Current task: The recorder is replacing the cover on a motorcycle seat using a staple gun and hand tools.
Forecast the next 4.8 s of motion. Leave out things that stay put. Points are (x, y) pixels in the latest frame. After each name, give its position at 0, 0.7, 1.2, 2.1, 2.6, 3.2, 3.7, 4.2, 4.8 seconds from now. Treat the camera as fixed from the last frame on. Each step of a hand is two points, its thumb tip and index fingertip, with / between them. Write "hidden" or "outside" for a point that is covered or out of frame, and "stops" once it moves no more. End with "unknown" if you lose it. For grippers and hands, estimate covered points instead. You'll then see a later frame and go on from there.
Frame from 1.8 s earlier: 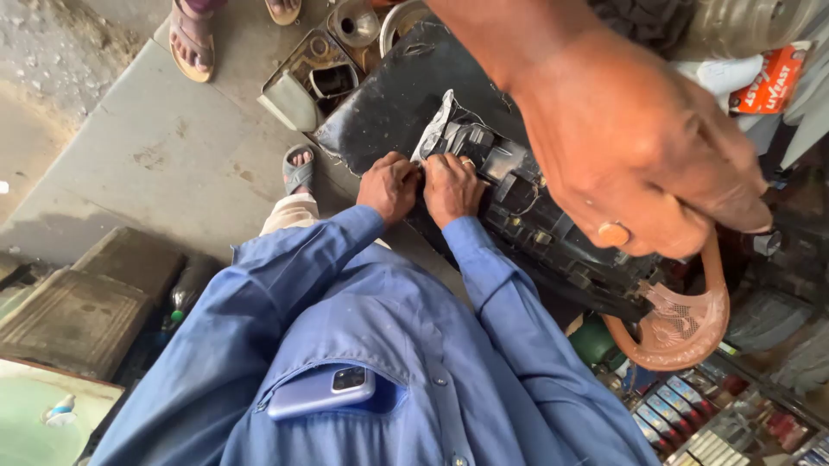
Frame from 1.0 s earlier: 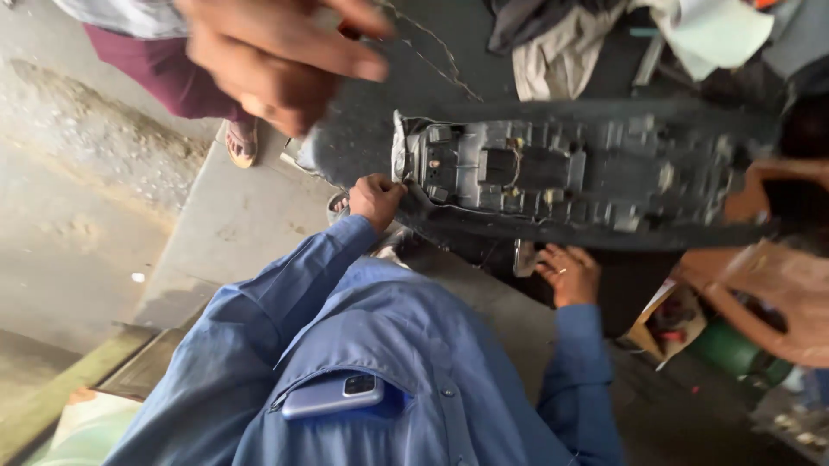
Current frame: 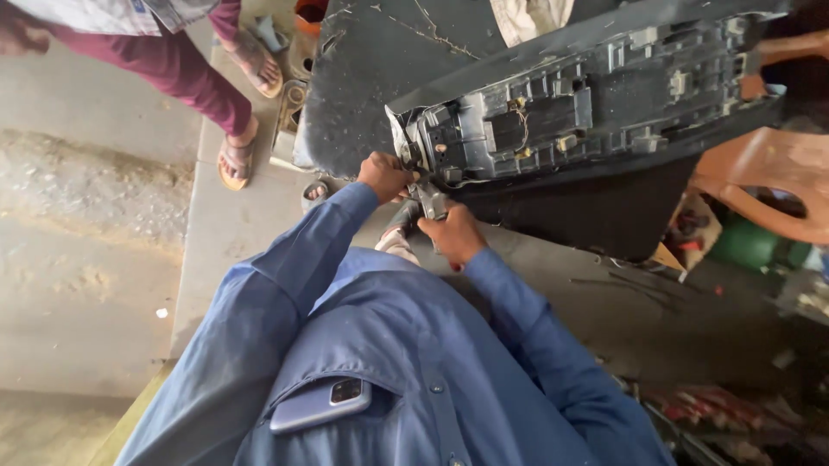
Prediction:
motorcycle seat with football-print cover: (589, 101) (585, 111) (582, 120) (582, 123) (574, 106) (605, 111) (649, 190) outside outside
metal staple gun: (434, 207) (422, 215) (418, 206) (510, 255) (529, 264) outside stops
left hand: (415, 175)/(409, 177) (422, 164)/(406, 158) (416, 167)/(401, 158) (416, 168)/(410, 159) (408, 158)/(403, 153) (371, 159)/(372, 153) (470, 127)/(541, 28) unknown
right hand: (422, 222)/(429, 222) (430, 231)/(438, 235) (422, 216)/(438, 224) (437, 237)/(442, 240) (463, 251)/(480, 236) (615, 187)/(589, 159) (702, 209)/(692, 169) (798, 301)/(813, 278) unknown

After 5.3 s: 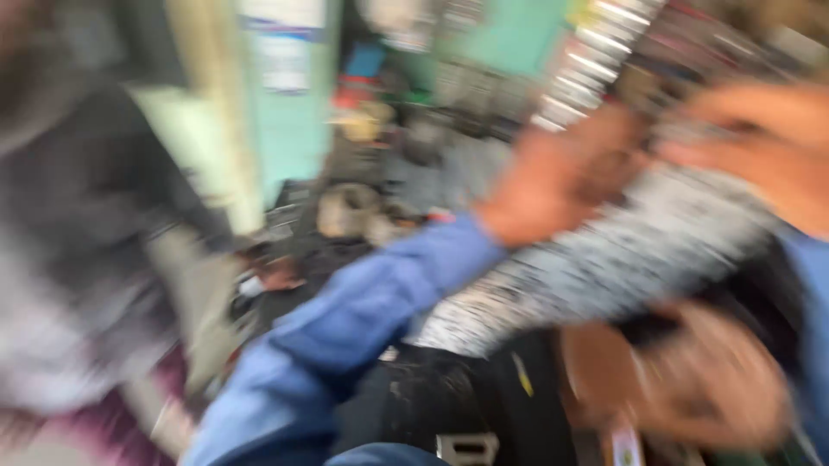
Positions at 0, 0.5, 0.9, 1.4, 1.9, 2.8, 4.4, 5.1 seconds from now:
motorcycle seat with football-print cover: (609, 259) (570, 266) (563, 262) (542, 281) (554, 279) (550, 285) (400, 266) (379, 346)
metal staple gun: (466, 449) (466, 449) (466, 449) (466, 449) (466, 449) (466, 449) (466, 449) (545, 423)
left hand: (616, 194)/(633, 137) (606, 167)/(620, 137) (591, 121)/(579, 127) (585, 144)/(570, 160) (568, 168)/(571, 168) (587, 151)/(572, 140) unknown
right hand: (632, 154)/(636, 122) (602, 161)/(602, 152) (615, 113)/(627, 116) (587, 187)/(598, 159) (592, 178)/(609, 178) (619, 163)/(626, 185) (512, 288)/(489, 275) outside/(519, 430)

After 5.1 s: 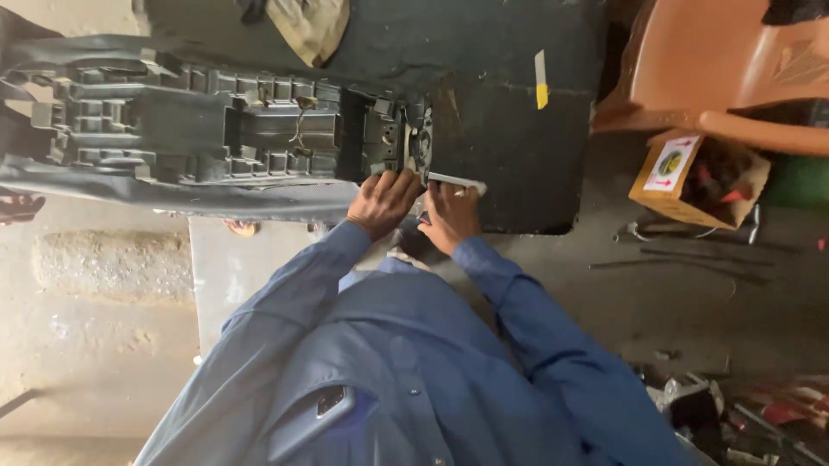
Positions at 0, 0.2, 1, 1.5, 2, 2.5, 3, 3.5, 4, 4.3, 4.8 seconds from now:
motorcycle seat with football-print cover: (207, 127) (216, 131) (209, 161) (209, 171) (212, 180) (208, 172) (204, 177) (212, 171) (212, 167) (220, 173) (225, 195)
metal staple gun: (453, 189) (455, 206) (437, 196) (435, 206) (441, 192) (440, 197) (430, 190) (417, 206) (420, 214) (411, 200) (403, 199)
left hand: (410, 195)/(414, 176) (414, 199)/(417, 179) (410, 201)/(410, 195) (411, 198)/(417, 188) (404, 208)/(411, 196) (405, 208)/(408, 197) (403, 200)/(410, 190) (394, 193)/(399, 177) (378, 188)/(369, 185) (380, 188)/(376, 181) (377, 181)/(372, 175)
right hand: (417, 227)/(432, 186) (453, 222)/(465, 209) (435, 217)/(449, 209) (426, 220)/(439, 217) (440, 213)/(451, 207) (443, 217)/(458, 216) (432, 208)/(447, 208) (414, 221)/(436, 225) (421, 237)/(432, 234) (408, 220)/(421, 222) (401, 218)/(415, 217)

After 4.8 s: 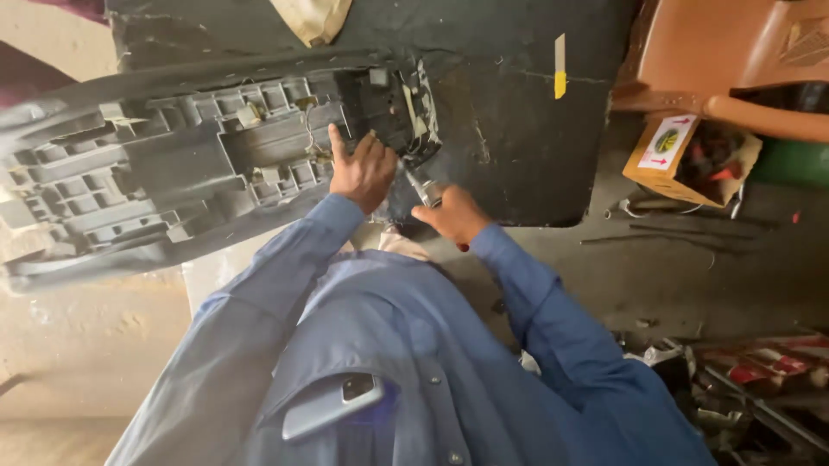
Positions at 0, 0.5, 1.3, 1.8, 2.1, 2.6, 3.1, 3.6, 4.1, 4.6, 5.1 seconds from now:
motorcycle seat with football-print cover: (214, 162) (188, 158) (174, 174) (173, 190) (175, 182) (195, 175) (182, 179) (162, 169) (221, 153) (218, 158) (194, 167)
metal staple gun: (422, 189) (405, 162) (390, 196) (371, 169) (359, 189) (348, 208) (363, 176) (445, 154) (494, 123) (471, 119) (464, 129)
left hand: (387, 162)/(382, 155) (322, 188)/(296, 168) (307, 194)/(284, 149) (303, 189)/(283, 146) (303, 189)/(278, 145) (296, 180)/(294, 142) (297, 170)/(294, 137) (291, 187)/(271, 142) (314, 195)/(300, 149) (315, 197)/(300, 155) (303, 200)/(297, 160)
right hand: (413, 206)/(425, 205) (393, 170)/(410, 171) (372, 203)/(392, 212) (359, 191)/(385, 185) (346, 209)/(374, 199) (338, 228)/(365, 228) (349, 197)/(378, 194) (431, 176)/(451, 164) (484, 153)/(500, 143) (484, 138)/(487, 116) (474, 146)/(478, 127)

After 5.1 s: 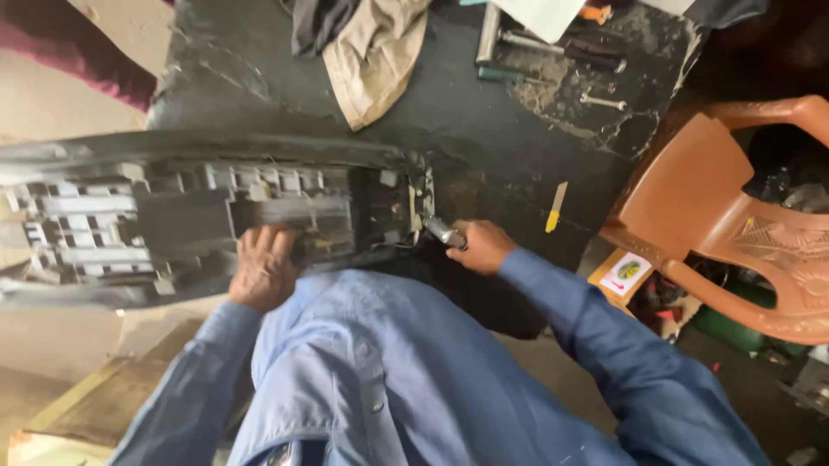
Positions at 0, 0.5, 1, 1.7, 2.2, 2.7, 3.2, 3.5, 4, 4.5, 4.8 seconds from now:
motorcycle seat with football-print cover: (201, 220) (217, 214) (211, 224) (217, 221) (209, 218) (213, 220) (210, 215) (214, 213) (209, 215) (187, 297) (178, 325)
metal staple gun: (446, 234) (452, 202) (446, 193) (444, 192) (448, 188) (453, 200) (437, 195) (450, 207) (437, 192) (452, 210) hidden
left hand: (292, 267)/(298, 232) (299, 271)/(299, 233) (296, 271)/(301, 234) (300, 274)/(300, 237) (297, 275)/(299, 237) (293, 270)/(295, 233) (301, 273)/(300, 235) (298, 271)/(298, 235) (292, 262)/(293, 227) (224, 339)/(179, 338) (149, 394)/(182, 362)
right hand: (451, 251)/(456, 234) (452, 224)/(467, 214) (446, 206)/(457, 198) (450, 209)/(460, 192) (441, 202)/(456, 190) (449, 223)/(459, 203) (432, 215)/(445, 198) (441, 229)/(458, 205) (430, 210)/(449, 195) (429, 222)/(448, 200) (313, 287)/(318, 252)

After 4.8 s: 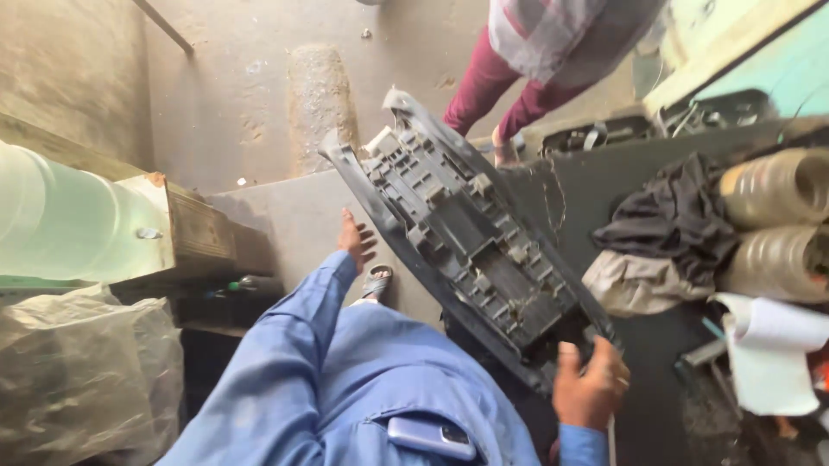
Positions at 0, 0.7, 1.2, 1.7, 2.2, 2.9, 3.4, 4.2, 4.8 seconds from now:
motorcycle seat with football-print cover: (466, 239) (431, 174) (450, 155) (441, 182) (506, 195) (488, 210) (517, 208) (424, 204) (496, 233)
left hand: (346, 210)/(369, 223) (401, 163)/(409, 169) (435, 13)/(437, 29) (472, 33)/(458, 25) (457, 186)/(452, 166) (491, 155)/(465, 136) (494, 135)/(459, 139) (522, 218)/(538, 186) (477, 316)/(521, 302)
right hand: (564, 347)/(596, 342) (505, 292)/(527, 286) (454, 256)/(528, 255) (488, 216)/(535, 229) (471, 162)/(526, 148) (500, 153)/(534, 118) (602, 209)/(610, 219) (398, 263)/(383, 251) (452, 280)/(454, 264)

